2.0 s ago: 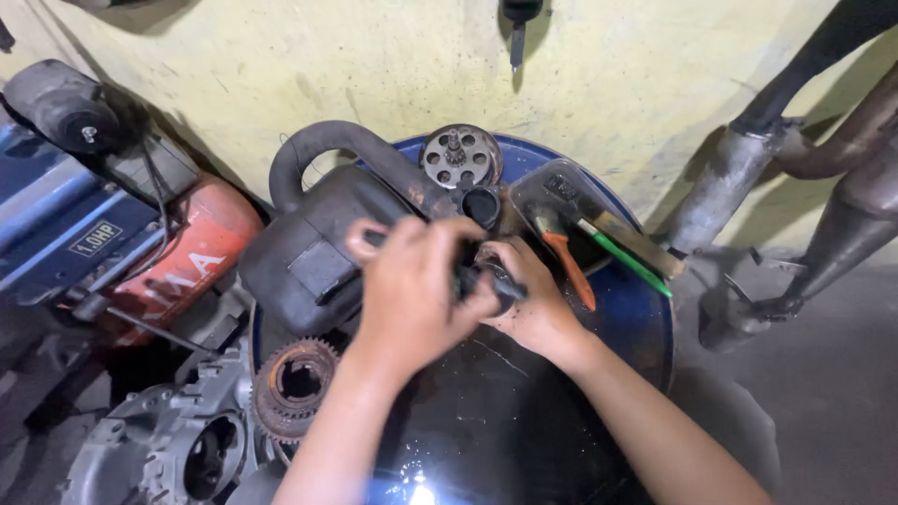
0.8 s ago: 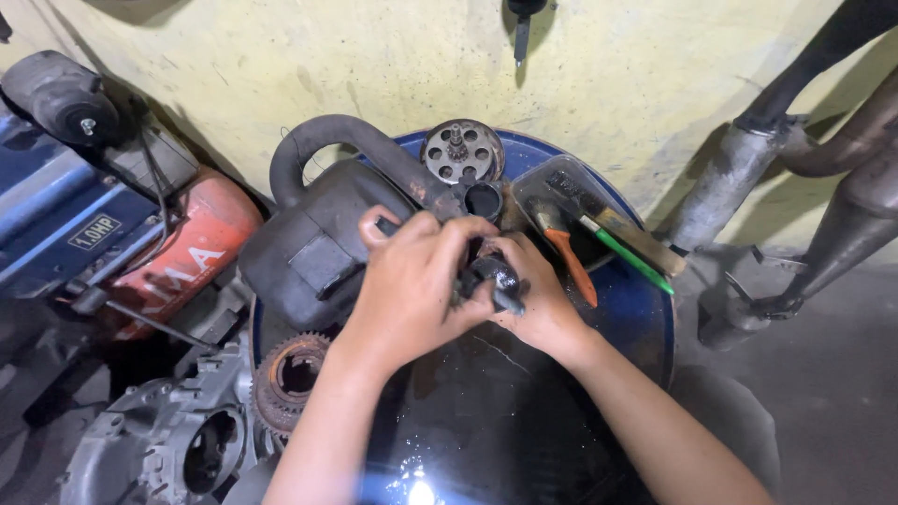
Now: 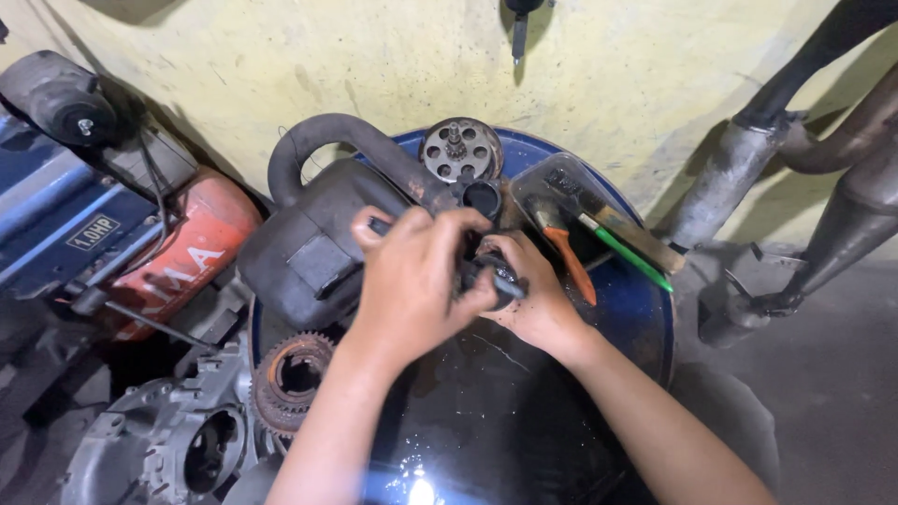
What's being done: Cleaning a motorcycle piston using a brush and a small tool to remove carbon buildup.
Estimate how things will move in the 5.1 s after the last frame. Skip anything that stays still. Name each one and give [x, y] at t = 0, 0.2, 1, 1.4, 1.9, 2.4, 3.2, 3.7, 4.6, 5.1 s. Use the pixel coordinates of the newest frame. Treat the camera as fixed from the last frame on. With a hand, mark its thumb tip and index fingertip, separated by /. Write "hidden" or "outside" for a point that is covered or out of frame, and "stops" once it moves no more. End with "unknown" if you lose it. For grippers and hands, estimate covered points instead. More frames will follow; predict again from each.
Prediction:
thin dark scraper blade: [455, 264] [451, 262] [436, 261] [414, 267] [413, 277] [430, 285] [427, 284] [413, 271] [421, 277] [421, 274]
left hand: [478, 273]/[477, 222] [479, 277]/[472, 227] [471, 270]/[455, 227] [440, 271]/[419, 243] [443, 279]/[418, 257] [463, 291]/[446, 266] [456, 292]/[437, 264] [440, 272]/[420, 245] [453, 279]/[428, 247] [452, 275]/[428, 248]

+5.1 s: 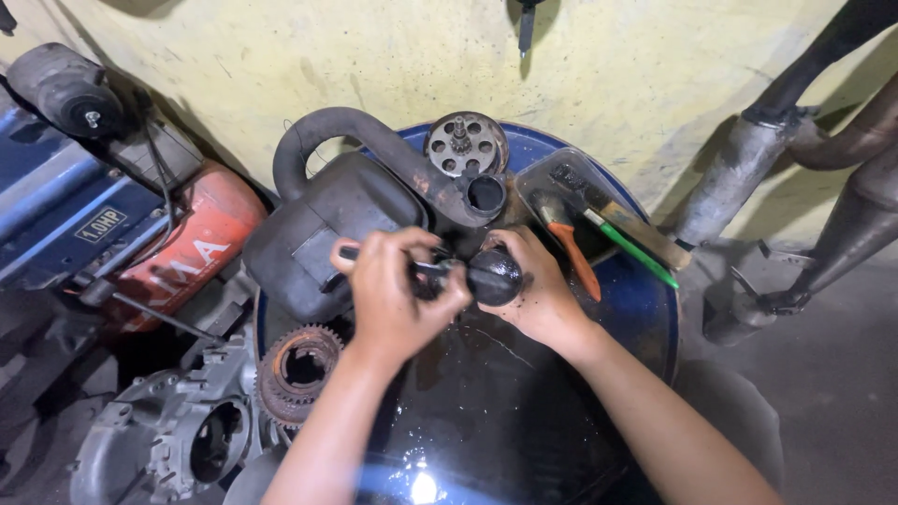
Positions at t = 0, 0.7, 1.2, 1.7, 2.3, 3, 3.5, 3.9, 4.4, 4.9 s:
thin dark scraper blade: [425, 268] [435, 275] [424, 271] [416, 272] [444, 284] [419, 273] [438, 280] [413, 267] [435, 277] [444, 282]
left hand: [456, 269]/[432, 242] [463, 278]/[441, 250] [454, 277]/[436, 250] [446, 275]/[428, 249] [472, 289]/[457, 266] [456, 274]/[430, 247] [469, 285]/[452, 261] [442, 269]/[423, 244] [472, 281]/[449, 255] [477, 288]/[458, 264]

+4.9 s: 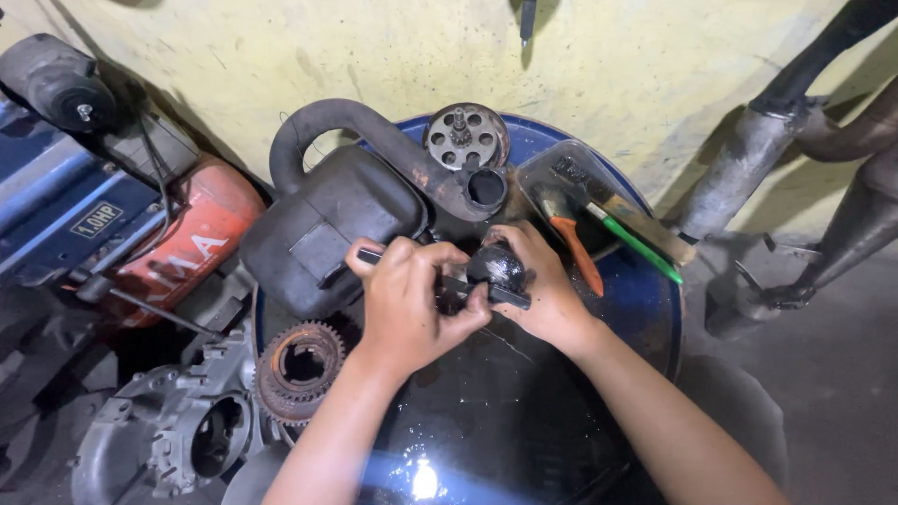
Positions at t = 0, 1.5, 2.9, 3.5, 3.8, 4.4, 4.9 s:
metal piston: [495, 269] [495, 271] [507, 264] [520, 282] [518, 290] [518, 288] [539, 260]
thin dark scraper blade: [446, 279] [405, 268] [429, 272] [414, 260] [412, 260] [409, 259] [399, 252]
left hand: [479, 285]/[460, 260] [435, 273]/[413, 245] [466, 278]/[444, 249] [437, 256]/[401, 231] [435, 258]/[398, 229] [433, 259]/[394, 225] [420, 246]/[378, 220]
right hand: [491, 304]/[486, 232] [478, 300]/[487, 237] [484, 296]/[498, 230] [503, 330]/[498, 254] [539, 243]/[488, 249] [524, 290]/[493, 253] [519, 309]/[506, 248]

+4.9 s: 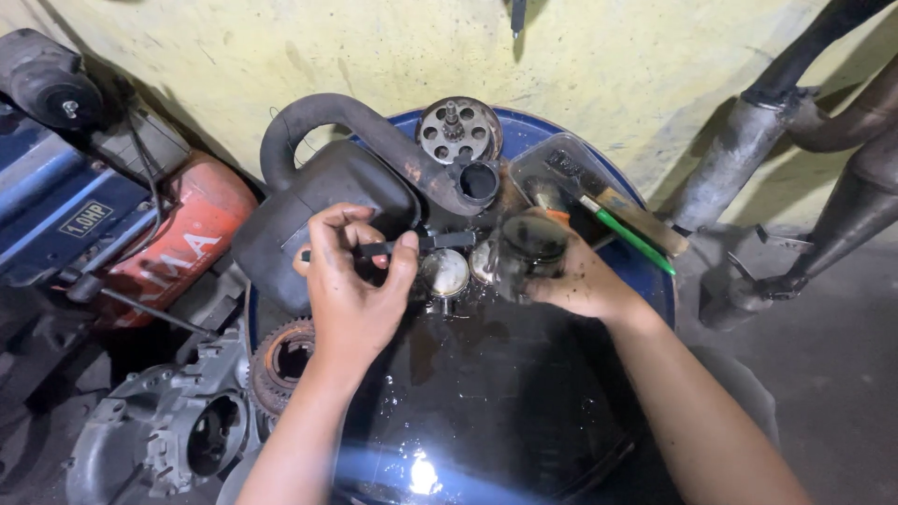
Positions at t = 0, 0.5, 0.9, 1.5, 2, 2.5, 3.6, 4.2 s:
metal piston: [530, 254] [528, 252] [511, 281] [501, 288] [502, 282] [508, 278] [475, 353] [470, 356]
thin dark scraper blade: [389, 248] [395, 247] [417, 267] [412, 269] [406, 259] [401, 251] [413, 237] [422, 238]
left hand: [410, 241]/[367, 216] [418, 241]/[388, 224] [453, 268]/[426, 266] [450, 269]/[425, 275] [442, 259]/[417, 266] [427, 261]/[414, 239] [406, 242]/[405, 236] [411, 243]/[416, 236]
right hand: [511, 303]/[497, 243] [493, 291]/[511, 226] [485, 312]/[499, 250] [472, 315]/[489, 248] [473, 312]/[490, 244] [494, 312]/[502, 247] [484, 383]/[453, 325] [482, 383]/[450, 332]

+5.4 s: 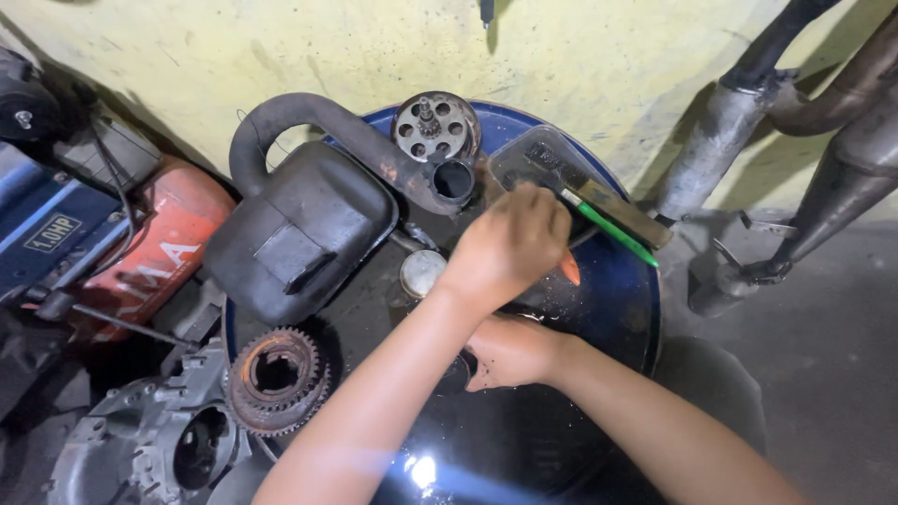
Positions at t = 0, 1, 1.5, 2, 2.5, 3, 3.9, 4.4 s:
metal piston: [466, 366] hidden hidden hidden [473, 368] [461, 367] [451, 343] [461, 320]
orange-handled paintbrush: [567, 262] [567, 262] [567, 262] [567, 262] [569, 242] [504, 262] [360, 306] [354, 293]
green toothbrush: [612, 229] [583, 207] [574, 203] [637, 191] [609, 235] stops
left hand: [544, 211]/[546, 219] [648, 254]/[658, 258] [642, 234]/[646, 245] [619, 192]/[634, 182] [585, 266]/[588, 260] [560, 187]/[578, 177] [299, 282]/[275, 264] [330, 270]/[275, 257]
right hand: [465, 393]/[456, 338] [458, 392]/[469, 367] [509, 351]/[515, 333] [458, 390]/[470, 364] [461, 392]/[468, 363] [464, 397]/[429, 320] [450, 386]/[434, 308] [442, 352]/[446, 282]

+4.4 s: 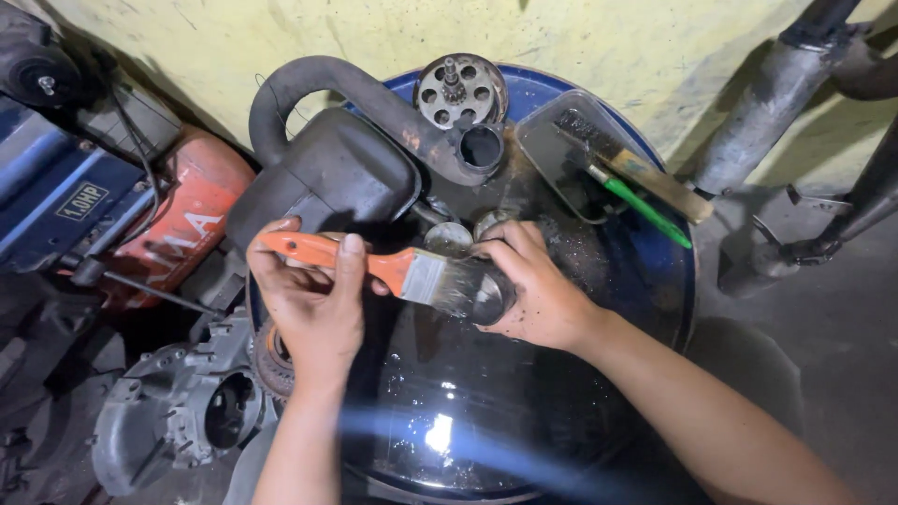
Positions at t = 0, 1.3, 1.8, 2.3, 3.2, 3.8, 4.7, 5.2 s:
metal piston: [484, 295] [491, 279] [488, 288] [498, 285] [493, 292] [488, 277] [493, 287] [503, 274]
orange-handled paintbrush: [376, 265] [376, 259] [375, 265] [378, 272] [384, 267] [418, 286] [343, 258] [374, 257]
left hand: [352, 241]/[295, 227] [349, 244]/[287, 231] [358, 251]/[285, 229] [365, 254]/[293, 229] [352, 246]/[286, 233] [410, 266]/[337, 233] [333, 244]/[263, 229] [352, 251]/[300, 242]
right hand: [465, 327]/[470, 255] [469, 314]/[486, 244] [466, 320]/[477, 251] [471, 320]/[484, 247] [464, 321]/[478, 250] [460, 320]/[477, 253] [466, 320]/[481, 254] [470, 309]/[493, 238]

